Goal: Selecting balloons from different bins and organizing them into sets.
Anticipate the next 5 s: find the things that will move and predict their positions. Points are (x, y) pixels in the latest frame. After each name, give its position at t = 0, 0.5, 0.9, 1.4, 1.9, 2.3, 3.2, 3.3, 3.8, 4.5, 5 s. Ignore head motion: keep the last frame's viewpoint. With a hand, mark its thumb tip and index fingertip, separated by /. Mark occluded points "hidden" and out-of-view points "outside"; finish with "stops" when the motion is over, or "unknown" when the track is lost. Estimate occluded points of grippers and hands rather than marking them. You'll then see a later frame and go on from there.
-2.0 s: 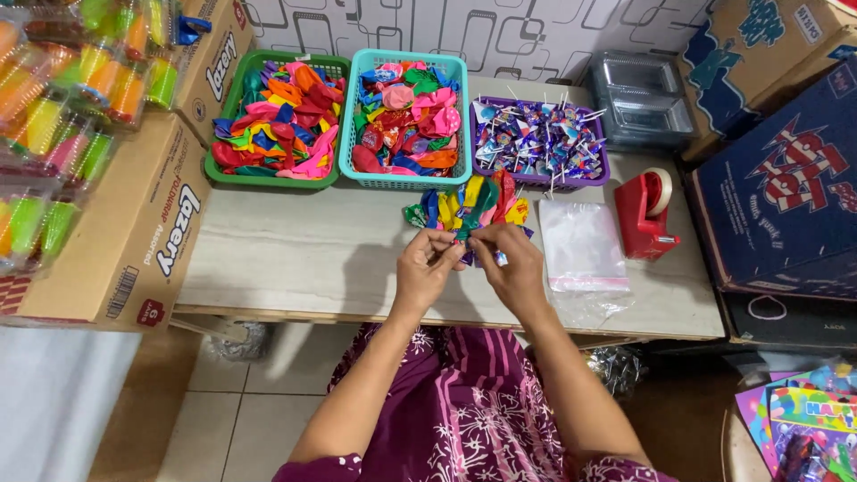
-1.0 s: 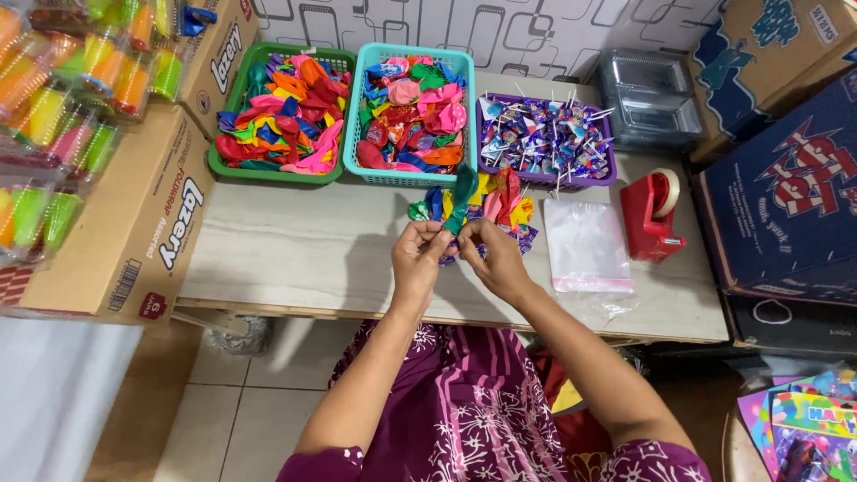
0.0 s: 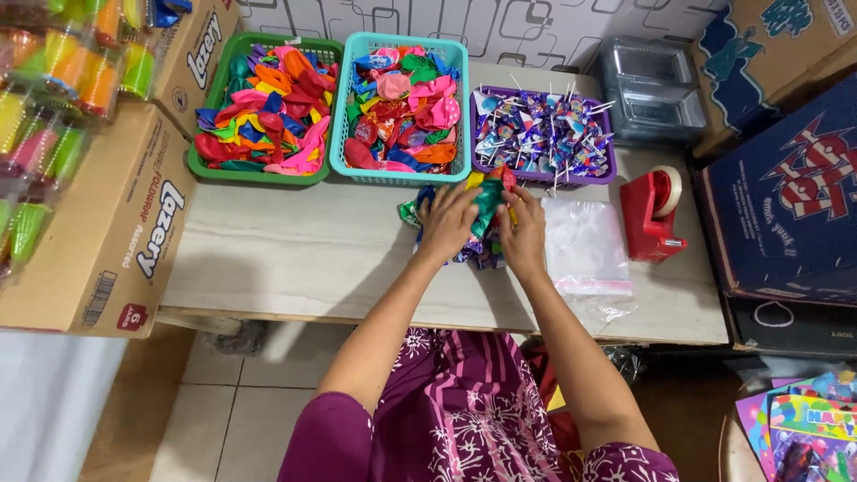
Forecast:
red balloon: hidden hidden hidden hidden hidden hidden (400, 133) (409, 129) (433, 181) (452, 207) (445, 209)
purple-wrapped lollipop: hidden hidden hidden (521, 138) (485, 129) (477, 163) (477, 174) (472, 185) (452, 230) (466, 246) (469, 254)
left hand: (474, 205)/(479, 189) (473, 205)/(471, 196) (471, 147)/(485, 136) (484, 149)/(495, 137) (473, 139)/(480, 128) (472, 159)/(469, 154) (405, 133)/(401, 128) (405, 125)/(405, 121) (437, 185)/(437, 176) (462, 229)/(454, 205) (466, 244)/(442, 208)
right hand: (501, 206)/(503, 192) (490, 205)/(489, 191) (546, 142)/(540, 134) (520, 135)/(533, 132) (494, 136)/(493, 117) (478, 146)/(480, 143) (478, 174)/(473, 166) (471, 184)/(469, 178) (449, 236)/(448, 229) (467, 250)/(478, 221) (465, 255)/(466, 237)

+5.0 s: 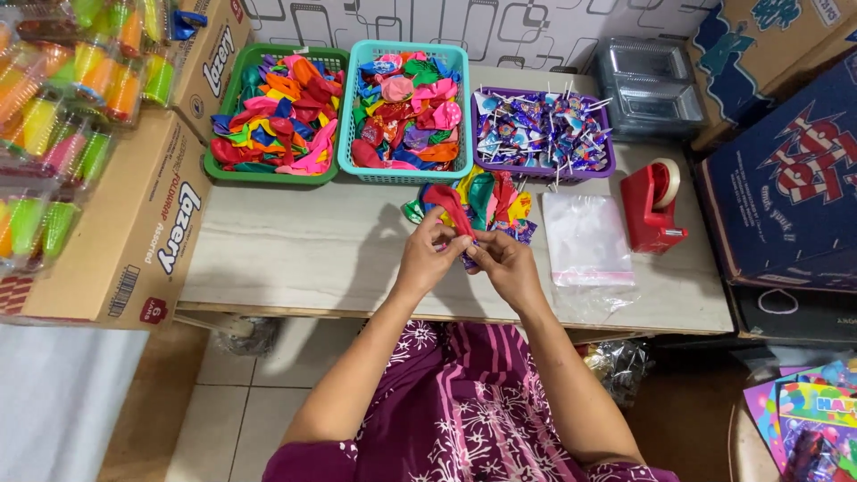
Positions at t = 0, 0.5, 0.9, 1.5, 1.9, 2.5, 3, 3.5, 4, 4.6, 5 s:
red balloon: (449, 206) (456, 205) (458, 205) (456, 194) (469, 188) (472, 215) (473, 207) (475, 188) (469, 194) (461, 206) (461, 206)
left hand: (470, 239)/(446, 206) (466, 242)/(467, 237) (467, 240)/(472, 235) (463, 244)/(464, 245) (468, 237)/(463, 218) (457, 248)/(454, 243) (469, 247)/(465, 244) (471, 206)/(479, 190) (487, 211)/(477, 201) (497, 155)/(495, 154) (489, 157)/(489, 156)
right hand: (469, 249)/(470, 232) (478, 250)/(480, 241) (479, 251)/(479, 245) (480, 238)/(481, 235) (479, 230)/(477, 234) (467, 247)/(471, 244) (473, 250)/(477, 248) (494, 214)/(497, 210) (490, 215)/(492, 208) (535, 134)/(530, 128) (525, 137)/(520, 124)

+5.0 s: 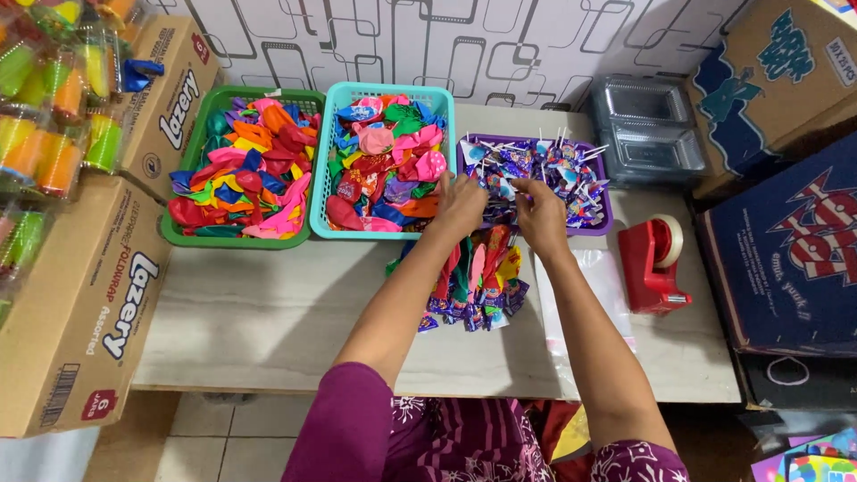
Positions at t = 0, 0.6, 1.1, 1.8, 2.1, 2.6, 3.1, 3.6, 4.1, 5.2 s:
bright green balloon: hidden hidden (425, 187) (440, 218) (445, 230) (404, 218) (417, 239) (421, 241) (442, 232) (461, 236)
purple-wrapped lollipop: (516, 191) (473, 200) (474, 209) (452, 205) (457, 222) (450, 289) (448, 284) (447, 284) (451, 295) (458, 301)
left hand: (478, 208)/(478, 207) (454, 183)/(464, 173) (419, 198)/(421, 186) (443, 200)/(434, 216) (450, 255)/(452, 245) (423, 229)/(419, 215) (444, 261)/(436, 233) (449, 263)/(440, 236) (433, 272)/(429, 264) (449, 297)/(443, 276)
right hand: (516, 196)/(511, 182) (476, 206)/(473, 193) (476, 207)/(478, 204) (453, 210)/(453, 204) (464, 210)/(466, 210) (450, 297)/(457, 288) (447, 293)/(454, 281) (446, 293)/(460, 270) (456, 284)/(461, 272) (464, 281)/(467, 283)

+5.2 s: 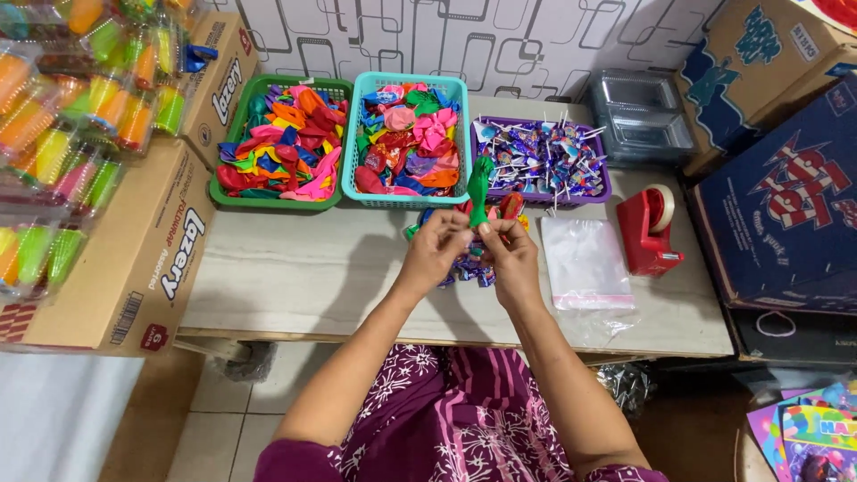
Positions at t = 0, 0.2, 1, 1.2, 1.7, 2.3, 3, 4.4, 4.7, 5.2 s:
bright green balloon: (479, 187) (473, 186) (489, 192) (506, 180) (507, 216) stops
purple-wrapped lollipop: (478, 242) (475, 241) (482, 241) (495, 234) hidden hidden hidden hidden hidden hidden
purple balloon: hidden hidden hidden hidden hidden hidden hidden (425, 166) (425, 150) (458, 196)
purple-wrapped lollipop: hidden hidden hidden hidden hidden hidden (503, 160) (481, 198) (487, 196) (471, 190)
left hand: (470, 236)/(465, 220) (465, 233)/(462, 219) (473, 224)/(472, 220) (489, 216)/(492, 210) (489, 243)/(490, 223) (474, 213)/(481, 209) (463, 165)/(475, 160) (418, 182)/(413, 165) (424, 144)/(422, 145) (452, 181)/(459, 180)
right hand: (483, 224)/(485, 229) (487, 224)/(482, 228) (496, 230)/(495, 226) (505, 219)/(514, 210) (496, 242)/(497, 226) (511, 218)/(510, 211) (501, 161)/(500, 163) (481, 198)/(482, 197) (490, 192)/(491, 191) (465, 189)/(468, 185)

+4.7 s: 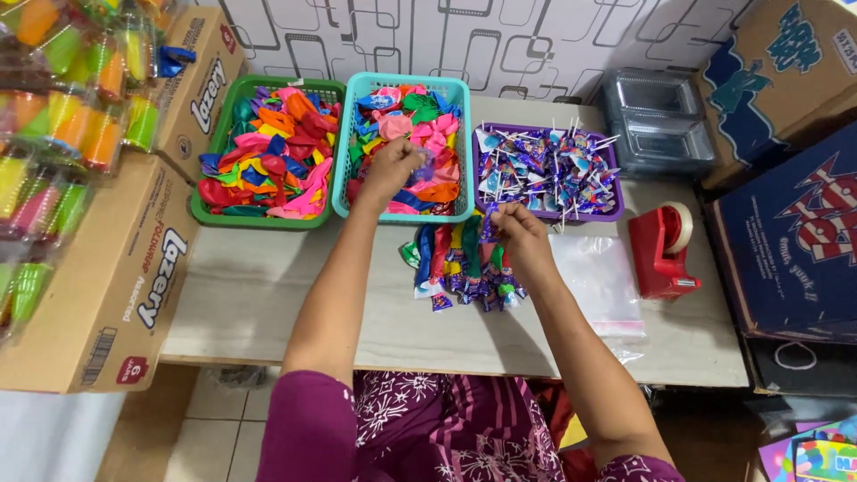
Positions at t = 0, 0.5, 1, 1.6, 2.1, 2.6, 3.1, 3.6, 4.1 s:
purple balloon: (423, 163) (458, 225) (428, 215) (446, 245) (448, 243) (456, 241) (470, 248) (480, 256) (468, 259)
purple-wrapped lollipop: (490, 220) (472, 220) (475, 278) (475, 282) (478, 280) (483, 279) (489, 278) (489, 290) (487, 303)
left hand: (422, 157)/(420, 157) (451, 210)/(459, 204) (444, 220)/(453, 210) (476, 254)/(478, 252) (479, 266)/(471, 252) (476, 264)/(465, 247) (474, 272)/(463, 266) (473, 274)/(475, 274) (482, 294)/(480, 293)
right hand: (493, 215)/(494, 214) (466, 219)/(469, 214) (475, 287)/(479, 277) (477, 288)/(480, 278) (480, 291)/(489, 275) (487, 294)/(489, 272) (492, 288)/(493, 276) stops

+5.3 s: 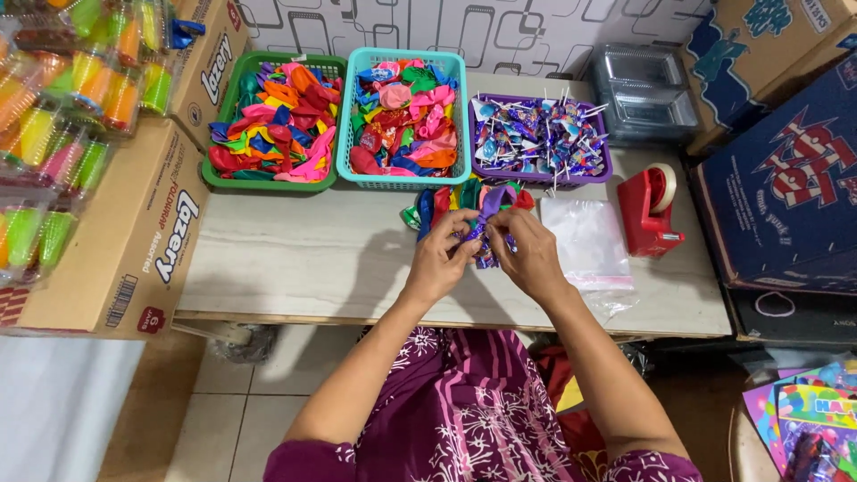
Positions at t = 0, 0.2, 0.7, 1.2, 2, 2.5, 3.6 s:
purple balloon: (493, 204) (484, 197) (480, 200) (465, 201) (490, 224) (499, 186) (499, 186)
purple-wrapped lollipop: (473, 234) (469, 231) (472, 243) (476, 246) (487, 261) hidden hidden
left hand: (477, 241)/(475, 217) (473, 235)/(471, 216) (470, 230)/(467, 226) (471, 223)/(473, 226) (492, 238)/(479, 213) (470, 200)/(473, 188) (465, 226)/(453, 201)
right hand: (491, 225)/(490, 224) (484, 228)/(483, 226) (478, 241)/(482, 235) (485, 242)/(487, 230) (488, 260)/(497, 252) (513, 210)/(513, 201) (495, 226)/(503, 204)

